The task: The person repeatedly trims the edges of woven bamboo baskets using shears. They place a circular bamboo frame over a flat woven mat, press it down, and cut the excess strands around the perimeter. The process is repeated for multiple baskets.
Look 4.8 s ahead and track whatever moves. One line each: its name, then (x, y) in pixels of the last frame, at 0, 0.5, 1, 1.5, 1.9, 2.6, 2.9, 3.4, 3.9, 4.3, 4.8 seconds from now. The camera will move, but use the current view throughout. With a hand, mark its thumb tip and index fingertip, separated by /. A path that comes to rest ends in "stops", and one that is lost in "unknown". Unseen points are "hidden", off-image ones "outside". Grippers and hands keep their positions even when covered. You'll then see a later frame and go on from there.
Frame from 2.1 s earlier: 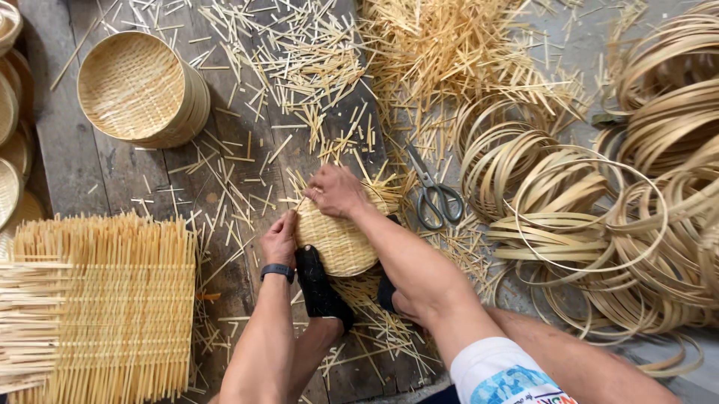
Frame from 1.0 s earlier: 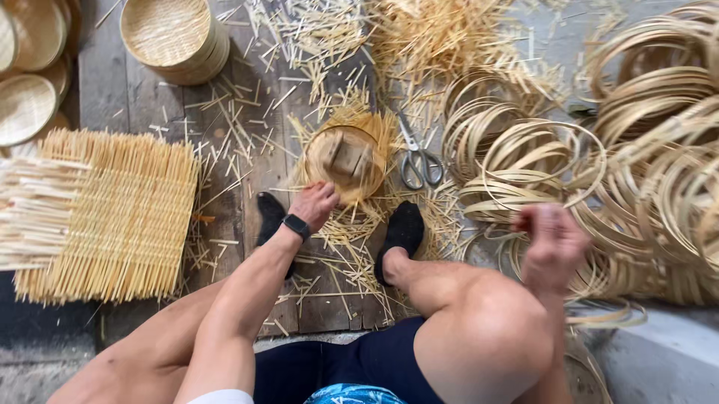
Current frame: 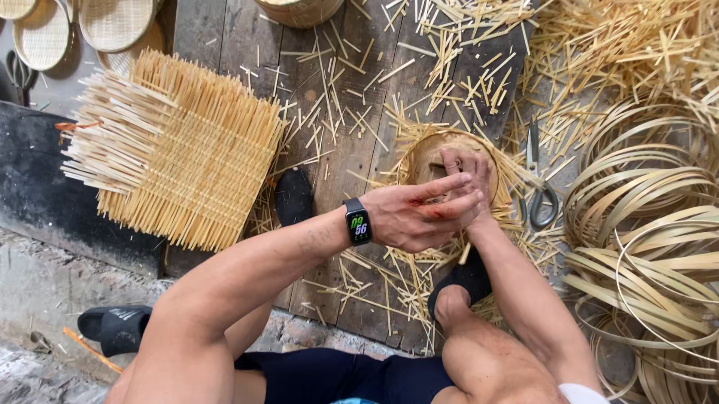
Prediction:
large metal shears: (534, 180) (534, 180) (516, 170) (529, 204) (530, 182) (497, 214) (496, 195) (499, 185) (499, 178) (501, 175) (485, 165)
round wooden mold with handle: (445, 168) (442, 173) (443, 170) (444, 170) (437, 173) (433, 172) (437, 174) (442, 171) (442, 179) (439, 176) (437, 183)
round woven bamboo basket: (449, 180) (446, 176) (441, 170) (441, 172) (437, 173) (432, 172) (437, 173) (440, 171) (441, 179) (439, 177) (437, 182)
left hand: (433, 227)/(459, 215) (432, 165)/(428, 130) (428, 195)/(441, 137) (464, 188)/(445, 142) (444, 199)/(433, 149) (454, 185)/(406, 150) (456, 192)/(412, 150) (447, 200)/(429, 141) (434, 207)/(444, 144) (460, 197)/(416, 148) (442, 214)/(437, 145)
right hand: (436, 178)/(447, 142) (421, 199)/(448, 146) (504, 210)/(526, 197) (492, 217)/(493, 223) (491, 197)/(494, 203) (485, 224)/(510, 219) (497, 207)/(515, 210) (505, 198)/(518, 200) (504, 196)/(525, 192) (506, 190)/(526, 188) (507, 188)/(526, 183)

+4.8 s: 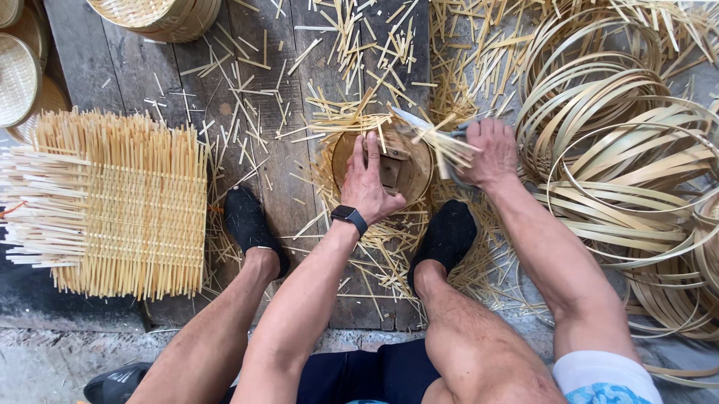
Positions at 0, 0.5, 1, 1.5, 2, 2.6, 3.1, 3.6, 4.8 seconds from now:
large metal shears: (434, 132) (433, 136) (444, 135) (438, 135) (434, 134) (418, 131) (419, 132) (488, 87) (479, 108)
round wooden mold with handle: (384, 168) (380, 167) (375, 165) (373, 166) (372, 165) (373, 171) (376, 171) (378, 171) (391, 184)
round woven bamboo basket: (382, 169) (377, 168) (373, 165) (372, 165) (371, 166) (371, 171) (376, 171) (378, 172) (391, 184)
left hand: (398, 199)/(368, 130) (390, 201)/(369, 136) (399, 183)/(376, 145) (393, 184)/(349, 140) (386, 195)/(356, 134) (376, 206)/(383, 142) (385, 212)/(390, 149) (382, 168)/(358, 124) (347, 179)/(343, 175)
right hand: (467, 150)/(484, 139) (468, 132)/(479, 137) (463, 143)/(476, 139) (472, 130)/(472, 132) (472, 133)/(471, 132) (471, 130)/(470, 130) (466, 128)/(468, 128) (461, 117)/(480, 121) (434, 188)/(436, 187)

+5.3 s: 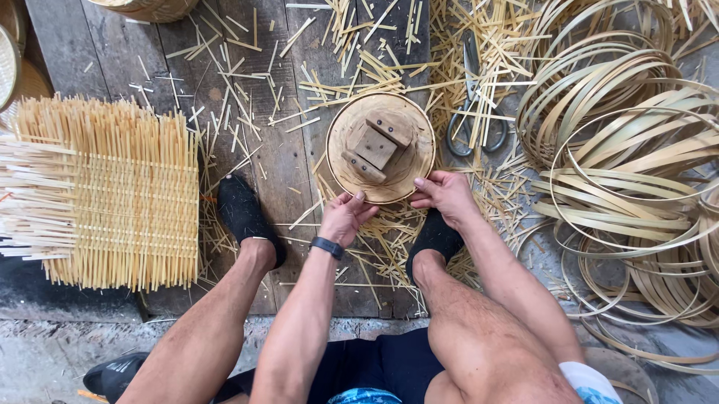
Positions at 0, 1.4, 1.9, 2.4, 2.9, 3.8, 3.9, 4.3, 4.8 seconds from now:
round wooden mold with handle: (380, 147) (452, 171) (425, 200) (430, 196) (420, 192) (374, 147) (368, 147) hidden hidden
round woven bamboo basket: (380, 148) (329, 140) (333, 63) outside outside stops
woven bamboo mat: (126, 195) (126, 195) (126, 195) (126, 195) (126, 195) (119, 205) (65, 200) (281, 118) (364, 152)
left hand: (358, 190)/(362, 191) (288, 128)/(281, 130) (333, 132)/(341, 117) outside (251, 50)/(242, 29) (158, 201)/(140, 188) (117, 212)/(80, 200) (308, 220)/(312, 202) (377, 226)/(382, 176)
right hand: (419, 177)/(416, 180) (489, 180)/(462, 159) (458, 204)/(439, 190) (469, 194)/(449, 182) (456, 185)/(434, 176) (443, 164)/(425, 168) (449, 161)/(430, 165) (496, 149)/(453, 155) (436, 162)/(431, 147)

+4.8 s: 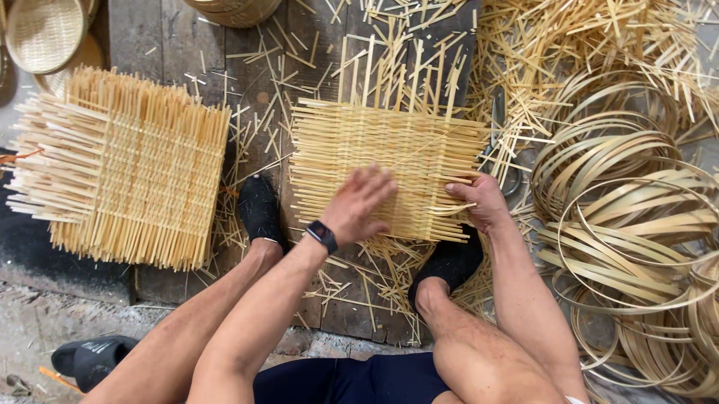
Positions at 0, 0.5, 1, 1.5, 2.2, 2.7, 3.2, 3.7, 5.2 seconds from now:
thin bamboo hoop: (636, 244) (636, 244) (626, 220) (451, 208) (416, 198) (390, 164) (393, 162) (390, 159) (393, 170)
left hand: (386, 233)/(401, 188) (374, 221)/(404, 177) (390, 221)/(401, 171) (403, 149)/(410, 180) (343, 151)/(335, 182) (324, 157)/(326, 149) (337, 160)/(334, 149) (336, 159)/(331, 153) (394, 115)/(389, 114)
right hand: (448, 187)/(445, 174) (489, 192)/(499, 182) (579, 278)/(584, 276) (558, 281)/(540, 246) (500, 191)/(473, 218) (447, 185)/(453, 178) (444, 175)/(447, 168) (445, 171)/(449, 167) (380, 183)/(382, 151)

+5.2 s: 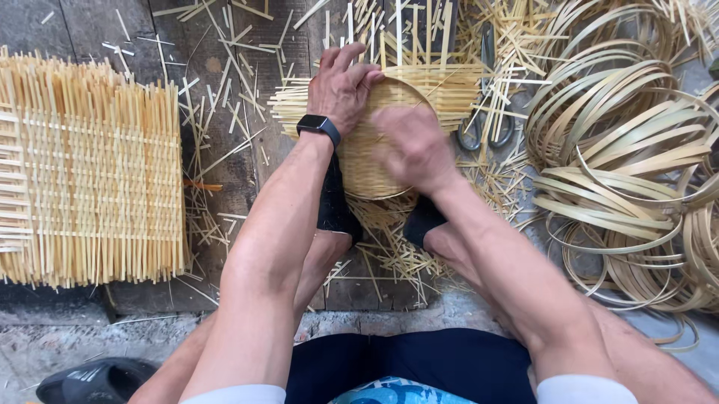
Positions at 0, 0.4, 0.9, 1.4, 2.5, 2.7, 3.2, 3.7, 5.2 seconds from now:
large metal shears: (486, 90) (486, 90) (486, 90) (486, 90) (486, 90) (486, 90) (486, 90) (486, 90) (459, 151)
round wooden mold with handle: hidden hidden hidden hidden (379, 114) (375, 153) (368, 148) (397, 145) (385, 148)
woven bamboo mat: (380, 132) (382, 134) (381, 137) (384, 132) (375, 126) (375, 156) (370, 149) (400, 148) (381, 151)
thin bamboo hoop: (382, 137) (382, 136) (380, 140) (383, 134) (377, 152) (375, 156) (370, 149) (400, 148) (381, 150)
left hand: (381, 73)/(373, 72) (382, 70)/(372, 80) (383, 71)/(369, 80) (335, 97)/(325, 91) (355, 159)/(370, 146) (350, 211)/(361, 199) (286, 150)/(280, 134) (350, 129)/(338, 111) (395, 181)/(377, 111)
right hand: (374, 154)/(374, 117) (402, 79)/(401, 79) (411, 65)/(403, 78) (350, 73)/(370, 70) (540, 168)/(544, 160) (454, 165)/(459, 151) (350, 184)/(344, 120) (382, 162)/(405, 109) (441, 188)/(445, 184)

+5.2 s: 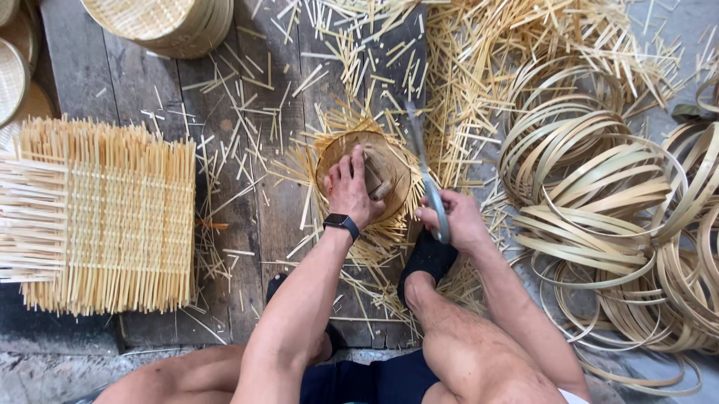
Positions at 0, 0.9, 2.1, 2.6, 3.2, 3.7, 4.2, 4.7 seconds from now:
large metal shears: (426, 176) (424, 156) (434, 156) (435, 155) (421, 143) (417, 142) (417, 145) (414, 148)
left hand: (380, 206)/(357, 144) (383, 201)/(377, 146) (391, 190)/(362, 146) (380, 193)/(349, 143) (370, 204)/(366, 145) (384, 193)/(356, 140) (378, 203)/(370, 143) (378, 198)/(368, 144)
right hand: (416, 210)/(423, 207) (441, 172)/(461, 163) (449, 167)/(462, 159) (444, 168)/(457, 158) (452, 152)/(455, 152) (449, 150)/(452, 150) (453, 147)/(453, 149) (449, 155)/(452, 153)

